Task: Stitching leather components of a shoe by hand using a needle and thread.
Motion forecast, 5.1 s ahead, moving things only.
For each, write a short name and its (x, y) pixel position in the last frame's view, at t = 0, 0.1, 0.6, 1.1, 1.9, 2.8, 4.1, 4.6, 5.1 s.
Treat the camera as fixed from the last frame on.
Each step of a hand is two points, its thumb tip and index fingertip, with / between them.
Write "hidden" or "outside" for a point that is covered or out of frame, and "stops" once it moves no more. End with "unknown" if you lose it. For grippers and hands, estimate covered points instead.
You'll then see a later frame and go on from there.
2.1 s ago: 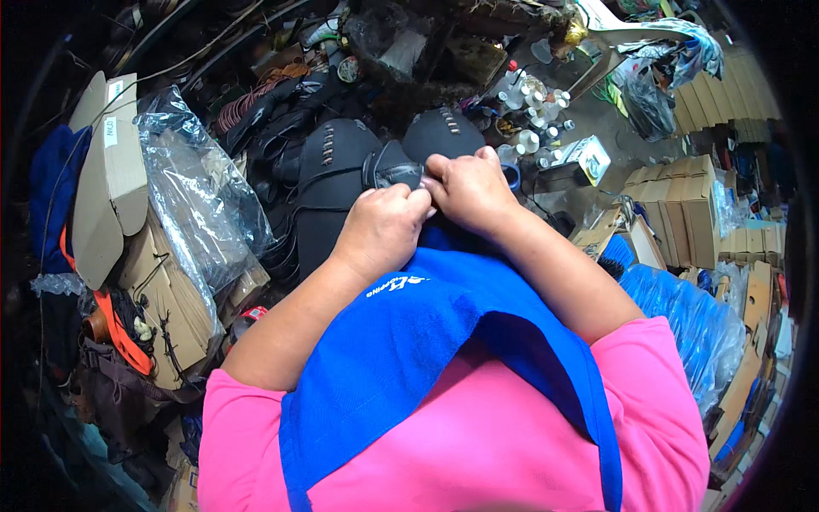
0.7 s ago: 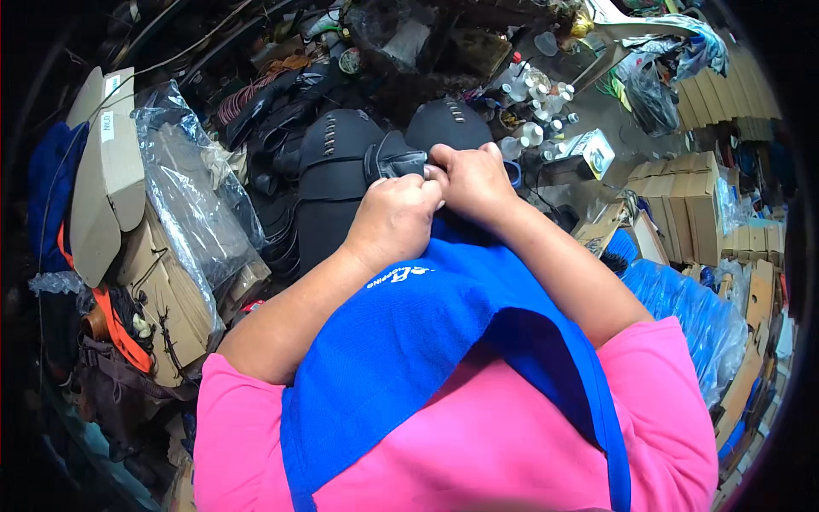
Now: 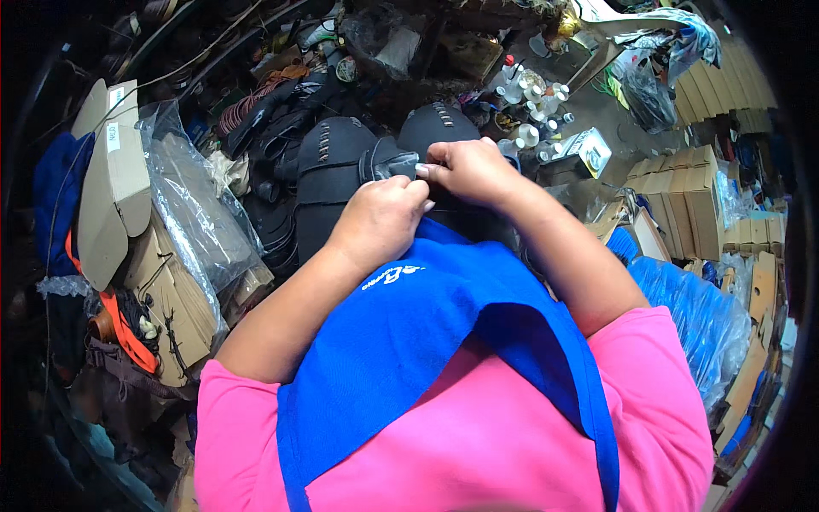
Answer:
black leather shoe: (389, 164) (408, 173) (424, 160) (429, 145) (420, 158) (414, 156) (407, 144) (415, 152) (415, 152)
needle with black thread: hidden hidden (464, 217) (464, 217) hidden hidden hidden (499, 116) (492, 138)
blue-handled scissors: (511, 164) (512, 166) (520, 179) (519, 176) (550, 5) hidden outside stops
left hand: (424, 207)/(418, 197) (399, 203)/(402, 171) (398, 154)/(390, 150) (409, 119)/(406, 133) (405, 122)/(431, 138) (399, 134)/(408, 139) (386, 140)/(385, 148) (372, 155)/(344, 118) (447, 135)/(448, 128)
right hand: (421, 172)/(434, 172) (434, 182)/(439, 172) (452, 160)/(462, 165) (455, 161)/(456, 163) outside (512, 115)/(508, 118) (454, 168)/(455, 168) (510, 124)/(498, 124) (507, 154)/(492, 150)

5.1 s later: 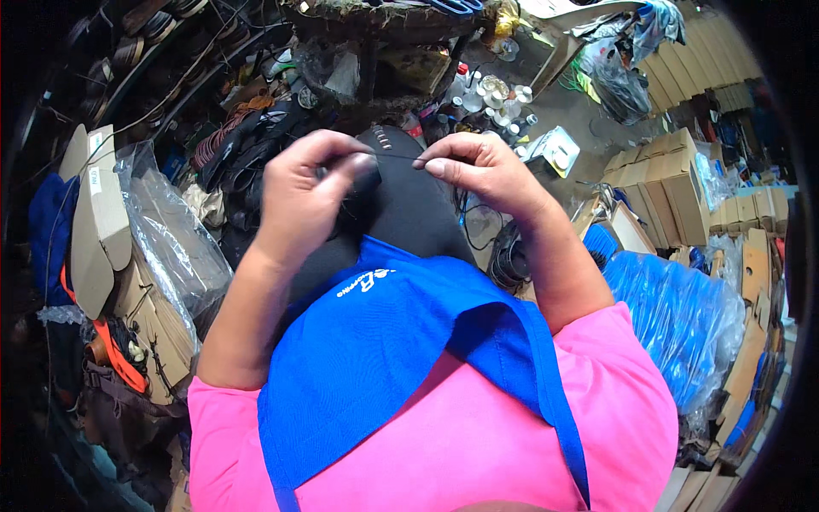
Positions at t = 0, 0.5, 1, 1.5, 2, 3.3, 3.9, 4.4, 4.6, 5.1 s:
black leather shoe: (358, 186) (358, 186) (352, 174) (364, 178) (354, 178) (375, 171) (366, 169) (367, 168) (372, 166) (357, 162)
needle with black thread: (398, 157) (488, 133) (591, 123) (444, 161) (386, 166) hidden (368, 185) (361, 182) (361, 185) (351, 171)
left hand: (364, 160)/(365, 153) (284, 204)/(285, 202) (325, 173)/(328, 164) (341, 148)/(373, 151) (323, 148)/(369, 151) (344, 136)/(387, 148) (334, 136)/(375, 147) (331, 139)/(375, 147) (344, 136)/(375, 147) (333, 124)/(374, 132)
right hand: (430, 169)/(418, 166) (506, 135)/(503, 133) (617, 119)/(621, 117) (455, 169)/(444, 158) (399, 172)/(390, 165) (398, 179)/(382, 174) (383, 177)/(370, 177) (390, 162)/(384, 158) (383, 168)/(379, 165) (369, 170)/(360, 161)

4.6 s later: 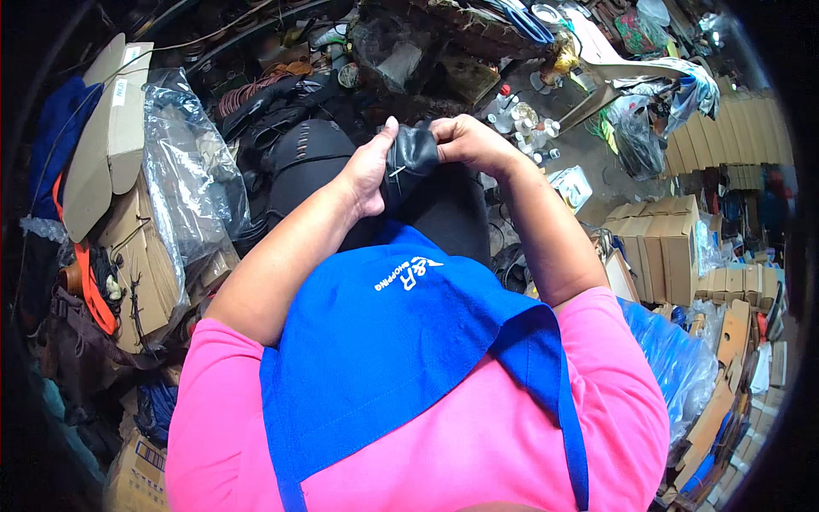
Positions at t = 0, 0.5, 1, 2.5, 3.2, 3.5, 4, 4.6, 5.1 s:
black leather shoe: (411, 156) (397, 148) (400, 150) (398, 148) (399, 147) (402, 149) (403, 149) (405, 148) (393, 147)
needle with black thread: (397, 172) (396, 154) (409, 124) (408, 156) (403, 158) (409, 159) (414, 161) (409, 162) (389, 158)
left hand: (393, 119)/(420, 139) (385, 105)/(422, 124) (397, 110)/(422, 121) (395, 168)/(401, 137) (393, 155)/(400, 149) (395, 159)/(403, 154) (398, 161)/(404, 156) (400, 162)/(409, 156) (391, 159)/(399, 151)
right hand: (424, 160)/(419, 157) (412, 158)/(408, 147) (398, 92)/(400, 80) (429, 163)/(426, 152) (417, 159)/(414, 156) (422, 162)/(418, 159) (430, 168)/(425, 161) (421, 165)/(417, 163) (411, 162)/(417, 150)

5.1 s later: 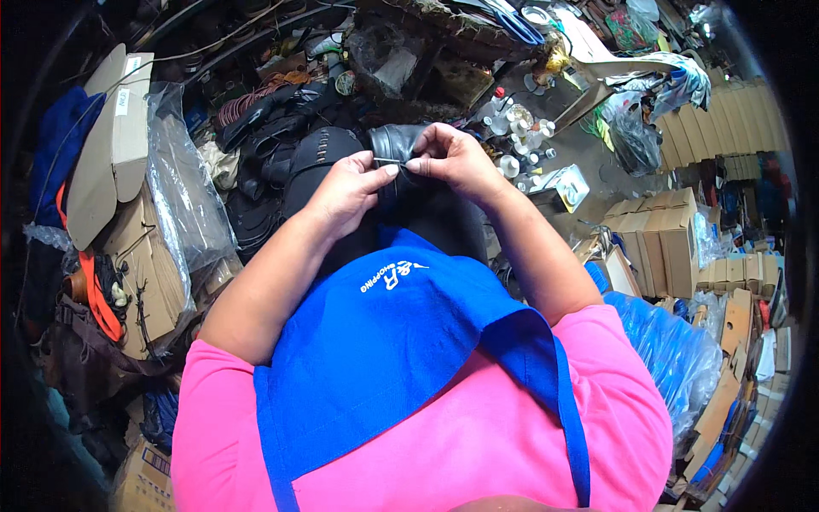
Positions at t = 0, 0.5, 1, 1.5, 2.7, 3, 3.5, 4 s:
needle with black thread: (389, 161) (379, 155) (295, 147) (289, 118) (482, 129) (422, 156) (411, 147) hidden
left hand: (391, 163)/(398, 155) (365, 159)/(367, 151) (271, 153)/(269, 147) (288, 102)/(290, 120) (373, 130)/(398, 135) stops
right hand: (411, 165)/(416, 153) (387, 143)/(385, 151) (397, 143)/(402, 161) (420, 154)/(437, 171) (489, 119)/(475, 98) (430, 158)/(419, 148) (411, 156)/(403, 147) (405, 161)/(388, 153)

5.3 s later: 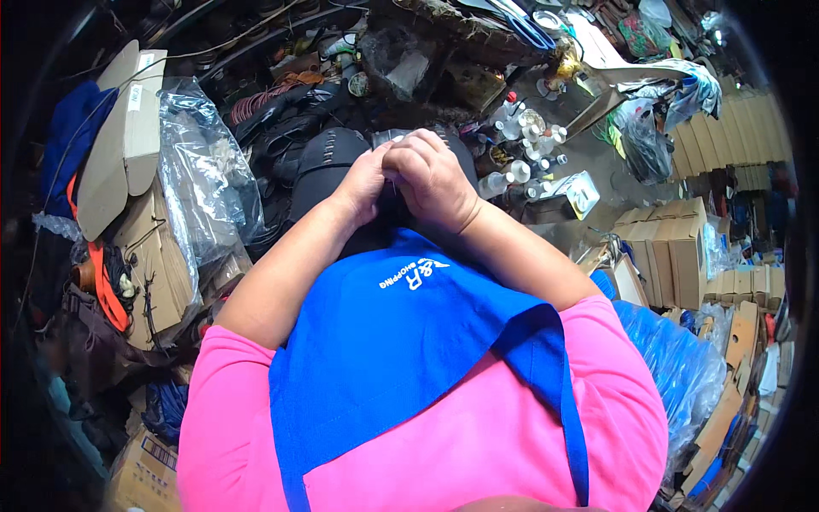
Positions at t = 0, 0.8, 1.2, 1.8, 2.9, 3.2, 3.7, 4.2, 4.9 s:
black leather shoe: (386, 151) (408, 160) (408, 160) (408, 175) (413, 179) (412, 179) (411, 179) (403, 178) (401, 178)
needle with black thread: (393, 184) (434, 176) (429, 172) hidden (431, 186) (429, 189) (425, 191) (411, 187) (382, 185)
left hand: (399, 145)/(412, 149) (301, 147)/(330, 152) (326, 124)/(352, 110) (386, 181)/(396, 137) (403, 180)/(405, 148) (402, 181)/(406, 147) (402, 180)/(406, 146) (381, 164)/(377, 142) (346, 187)/(359, 177)
right hand: (394, 181)/(383, 166) (444, 182)/(466, 184) (439, 176)/(459, 179) (430, 175)/(446, 176) (447, 197)/(447, 190) (443, 195)/(440, 186) (437, 195)/(434, 188) (431, 200)/(426, 186) (430, 214)/(421, 194)

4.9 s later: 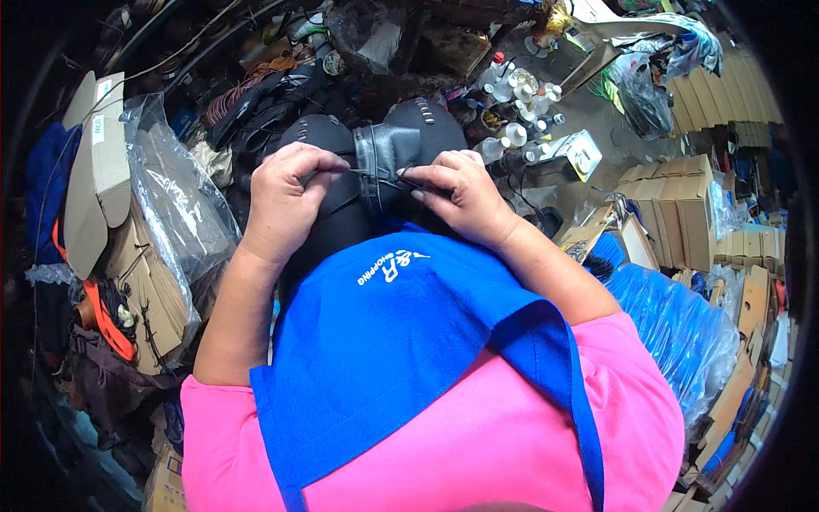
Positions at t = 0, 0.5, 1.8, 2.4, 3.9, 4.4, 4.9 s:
needle with black thread: (365, 172) (386, 176) (382, 175) (392, 174) (432, 122) (410, 162) (404, 165)
left hand: (325, 181)/(338, 167) (355, 180)/(367, 169) (365, 181)/(367, 168) (336, 187)/(328, 184) (357, 141)/(358, 115) (375, 160)/(378, 125) (378, 165)/(374, 127)

